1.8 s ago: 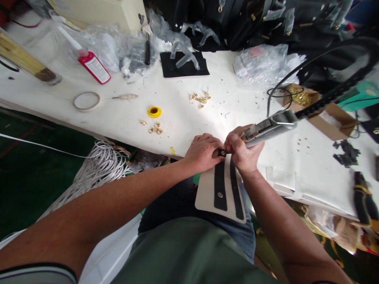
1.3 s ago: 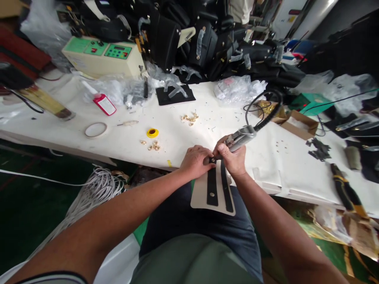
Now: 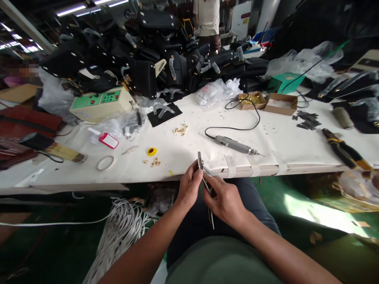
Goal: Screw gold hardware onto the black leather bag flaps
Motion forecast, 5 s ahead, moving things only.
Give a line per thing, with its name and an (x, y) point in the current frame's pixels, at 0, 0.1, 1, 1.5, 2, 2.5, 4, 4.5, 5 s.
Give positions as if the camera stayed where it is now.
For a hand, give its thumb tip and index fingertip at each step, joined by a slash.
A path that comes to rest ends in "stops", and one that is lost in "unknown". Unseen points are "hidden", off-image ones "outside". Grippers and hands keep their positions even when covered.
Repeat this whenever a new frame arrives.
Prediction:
black leather bag flap with wrapped handle: (205, 180) (201, 175) (208, 184) (210, 182) (210, 185) (211, 187) (216, 192) outside outside
left hand: (203, 169)/(204, 163) (198, 171)/(201, 170) (200, 177)/(207, 179) (202, 176)/(207, 184) (202, 176)/(207, 185) (203, 178)/(207, 187) (203, 165)/(204, 166) (220, 163)/(216, 166) (198, 159)/(204, 158)
right hand: (206, 190)/(200, 177) (200, 198)/(193, 187) (205, 178)/(210, 178) (207, 175)/(213, 177) (208, 176)/(215, 182) (211, 177)/(210, 177) (233, 193)/(223, 192) outside/(377, 113) (240, 139)/(239, 136)

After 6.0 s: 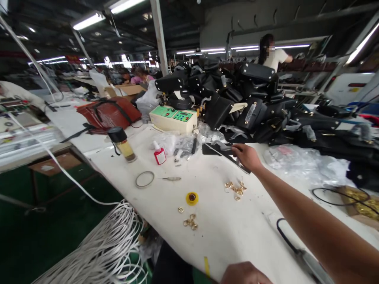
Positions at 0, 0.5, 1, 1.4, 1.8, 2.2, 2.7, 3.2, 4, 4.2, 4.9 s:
black leather bag flap with wrapped handle: (228, 156) outside outside outside outside outside outside outside outside outside outside
gold ring fitting: hidden hidden hidden hidden (202, 231) (208, 245) outside outside outside outside outside
left hand: outside outside/(203, 278) outside outside/(164, 282) outside/(167, 279) outside outside outside outside outside outside
right hand: (232, 148)/(230, 149) outside outside (200, 235)/(200, 230) (204, 234)/(206, 235) (207, 250)/(212, 250) outside outside outside outside outside

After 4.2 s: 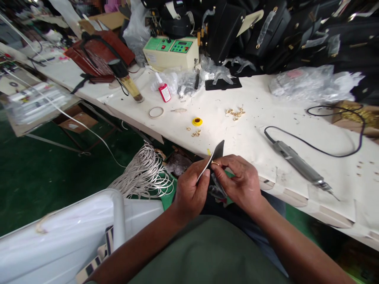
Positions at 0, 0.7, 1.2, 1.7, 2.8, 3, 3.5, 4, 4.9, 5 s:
black leather bag flap with wrapped handle: (212, 170) (215, 167) (221, 167) (245, 182) (252, 184) (250, 184) (248, 185) (245, 186) (247, 183) (247, 183)
left hand: (208, 173)/(215, 160) (211, 177)/(218, 162) (215, 191)/(222, 161) (242, 160)/(237, 146) (254, 159)/(250, 150) (253, 159)/(251, 151) (252, 158)/(254, 149) (255, 158)/(256, 154) stops
right hand: (215, 167)/(214, 169) (219, 166)/(218, 167) (214, 185)/(221, 164) (253, 167)/(248, 163) (259, 159)/(261, 163) (259, 160)/(264, 165) (260, 160)/(265, 166) (257, 158)/(260, 162) (377, 178)/(372, 178) (378, 178)/(373, 179)

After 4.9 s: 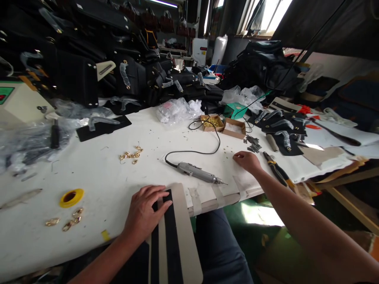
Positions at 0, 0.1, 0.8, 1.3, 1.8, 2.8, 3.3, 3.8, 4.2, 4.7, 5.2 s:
grey electric screwdriver: (198, 173) (198, 173) (198, 173) (198, 173) (198, 173) (198, 173) (198, 173) (193, 165) (180, 163) (177, 168) (177, 169)
black leather bag flap with wrapped handle: (174, 239) (174, 239) (177, 241) (177, 242) (178, 243) (178, 244) (178, 241) (178, 241) (178, 243) (178, 245) (178, 247)
left hand: (168, 201)/(168, 195) (168, 201)/(167, 194) (171, 205)/(168, 197) (171, 205)/(169, 197) (174, 209)/(170, 198) stops
right hand: (235, 157)/(235, 158) (235, 157)/(235, 158) (236, 157)/(238, 158) (171, 200)/(176, 202) (169, 200)/(171, 202) (168, 202)/(173, 202) (176, 191)/(179, 189) (195, 174)/(194, 172) (162, 173)/(173, 179) (152, 186)/(170, 190) (151, 187)/(168, 194)

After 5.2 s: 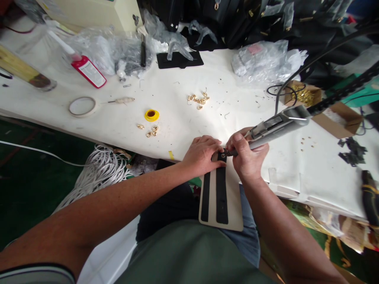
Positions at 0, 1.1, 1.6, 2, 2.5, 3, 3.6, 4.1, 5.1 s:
grey electric screwdriver: (274, 128) (270, 128) (258, 123) (251, 141) (259, 150) stops
black leather bag flap with wrapped handle: (221, 192) (221, 191) (222, 189) (222, 186) (229, 189) (206, 234) (178, 230) (172, 221) (206, 253)
gold ring fitting: hidden hidden hidden hidden hidden hidden hidden (159, 130) (214, 243)
left hand: (225, 165)/(223, 154) (224, 164)/(223, 154) (223, 164)/(222, 151) (223, 162)/(221, 152) (224, 161)/(221, 153) (219, 246)/(220, 229) (167, 236)/(174, 239) (164, 224)/(167, 224) (200, 246)/(210, 246)
right hand: (235, 134)/(241, 150) (230, 137)/(235, 145) (236, 136)/(235, 145) (252, 149)/(258, 143) (253, 226)/(239, 218) (229, 276)/(219, 279) (156, 132)/(154, 131) (162, 130)/(161, 130) (218, 255)/(211, 237)

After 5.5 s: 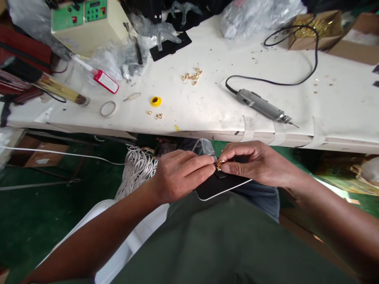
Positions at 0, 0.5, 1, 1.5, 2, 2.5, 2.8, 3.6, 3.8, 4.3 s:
black leather bag flap with wrapped handle: (214, 177) (217, 175) (215, 174) (211, 168) (211, 167) (216, 163) (217, 153) (207, 149) stops
gold ring fitting: (219, 166) (222, 166) (220, 165) (215, 158) (215, 157) (217, 154) (219, 149) hidden hidden hidden
left hand: (207, 172)/(215, 171) (211, 170)/(217, 169) (209, 168)/(217, 167) (205, 164)/(213, 160) (206, 166)/(214, 159) (209, 160)/(216, 157) (215, 156)/(219, 155) (217, 125)/(217, 122) (217, 126)/(216, 123) (215, 124)/(216, 109)
right hand: (222, 169)/(219, 169) (226, 169)/(221, 170) (223, 168)/(221, 171) (216, 162)/(218, 152) (220, 161)/(215, 160) (224, 165)/(219, 157) (225, 157)/(219, 153) (223, 121)/(230, 123) (223, 122)/(229, 125) (221, 122)/(227, 123)

